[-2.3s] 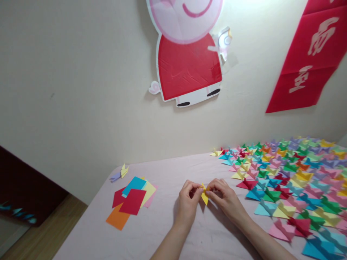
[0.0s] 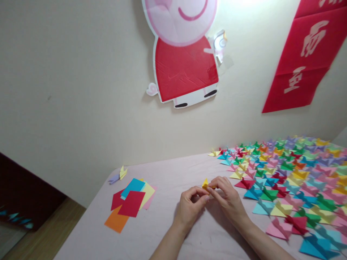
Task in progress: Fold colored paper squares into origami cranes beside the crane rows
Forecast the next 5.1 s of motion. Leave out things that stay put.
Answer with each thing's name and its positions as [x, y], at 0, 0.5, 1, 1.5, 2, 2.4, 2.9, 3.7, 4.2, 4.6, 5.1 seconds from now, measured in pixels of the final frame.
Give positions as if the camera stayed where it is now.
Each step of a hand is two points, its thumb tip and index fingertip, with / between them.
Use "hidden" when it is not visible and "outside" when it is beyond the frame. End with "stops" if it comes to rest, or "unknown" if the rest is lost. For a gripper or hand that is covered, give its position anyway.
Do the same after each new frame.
yellow origami crane: [205, 186] [206, 187] [204, 187] [203, 192] [202, 196] [203, 197] [210, 187] [215, 158] [218, 158] stops
left hand: [208, 196]/[209, 197] [210, 198]/[209, 200] [208, 197]/[207, 202] [195, 182]/[200, 186] [195, 184]/[204, 188] [197, 187]/[202, 183] [194, 188]/[196, 180] [192, 188]/[196, 183] [192, 188]/[195, 183] [193, 191]/[198, 185] [142, 210]/[140, 196]
right hand: [208, 187]/[209, 192] [209, 187]/[210, 192] [207, 189]/[206, 195] [206, 190]/[205, 194] [205, 192]/[204, 196] [205, 192]/[206, 197] [215, 180]/[217, 186] [216, 152]/[219, 155] [208, 186]/[215, 197] [200, 221]/[210, 232] [198, 223]/[209, 235]

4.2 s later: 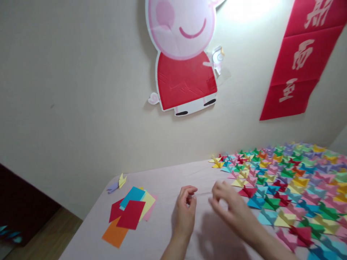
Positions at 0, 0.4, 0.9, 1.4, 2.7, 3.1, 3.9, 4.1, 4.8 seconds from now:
red paper square: [131, 214] [131, 214] [134, 215] [132, 215] [219, 228] [215, 225] stops
left hand: [193, 198]/[197, 191] [194, 200]/[199, 194] [142, 221]/[140, 207] [135, 225]/[132, 215] [213, 259]/[217, 237] outside/[217, 238] outside/[218, 234] outside/[219, 235] [224, 259]/[221, 236]
right hand: [210, 195]/[218, 208] [203, 234]/[214, 246] [201, 236]/[213, 248] [202, 237]/[214, 249] [228, 233]/[233, 244] [220, 219]/[220, 220] [220, 215]/[220, 221] stops

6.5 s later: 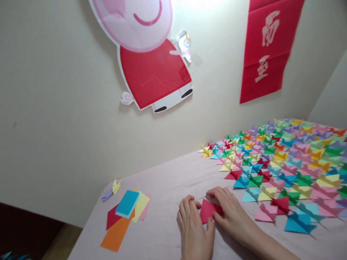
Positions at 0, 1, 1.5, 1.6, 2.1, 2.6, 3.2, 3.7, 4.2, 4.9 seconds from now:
red paper square: [210, 211] [209, 211] [209, 212] [209, 212] [208, 212] [205, 210] [203, 211] [206, 222] [203, 205] [202, 205]
left hand: [203, 219]/[203, 210] [197, 224]/[196, 211] [198, 227]/[198, 208] [201, 228]/[200, 210] [199, 226]/[204, 224] [197, 221]/[201, 222] [200, 223]/[201, 228] [193, 233]/[207, 213] [194, 227]/[198, 218] [198, 228]/[202, 210]
right hand: [220, 213]/[208, 200] [217, 216]/[206, 201] [227, 211]/[212, 202] [224, 215]/[211, 207] [216, 212]/[206, 207] [214, 207]/[201, 201] [210, 215]/[203, 209] [214, 216]/[216, 227] [212, 204]/[214, 212] [207, 195]/[209, 200]

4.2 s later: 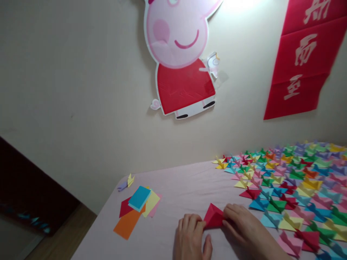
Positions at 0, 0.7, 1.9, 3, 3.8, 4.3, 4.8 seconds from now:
left hand: [202, 237]/[207, 229] [205, 239]/[212, 221] [228, 249]/[221, 225] [224, 250]/[222, 232] [205, 227]/[210, 218] [193, 233]/[202, 214] [206, 227]/[212, 212]
right hand: [223, 218]/[224, 227] [218, 208]/[220, 213] [219, 207]/[218, 210] [236, 214]/[225, 200] [228, 219]/[220, 208] [228, 216]/[221, 209] [229, 226]/[221, 218]

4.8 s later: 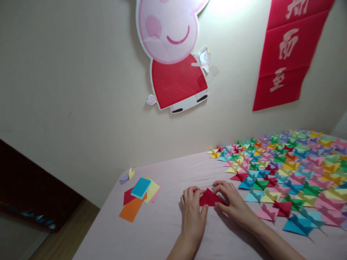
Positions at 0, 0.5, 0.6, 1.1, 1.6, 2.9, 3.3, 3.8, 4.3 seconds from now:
left hand: [201, 206]/[206, 193] [195, 205]/[206, 206] [195, 210]/[205, 206] [198, 203]/[200, 193] [220, 235]/[210, 203] [220, 231]/[209, 204] [219, 230]/[210, 203] [205, 212]/[206, 205] [203, 212]/[208, 206]
right hand: [220, 203]/[214, 197] [221, 209]/[209, 201] [221, 209]/[210, 204] [211, 192]/[213, 198] [211, 191]/[212, 195] [211, 189]/[211, 194] [209, 195]/[206, 194] [212, 200]/[205, 193] [221, 202]/[207, 190]

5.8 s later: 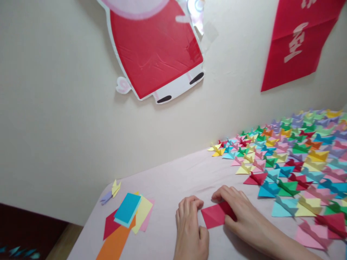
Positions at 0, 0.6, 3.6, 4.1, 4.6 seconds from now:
red paper square: [216, 214] [220, 218] [210, 220] [213, 217] [213, 218]
left hand: [196, 232]/[205, 209] [207, 222]/[218, 214] unknown
right hand: [233, 218]/[215, 206] [227, 202]/[217, 200] [213, 208]/[212, 214] [218, 217]/[208, 206] [218, 219]/[208, 206]

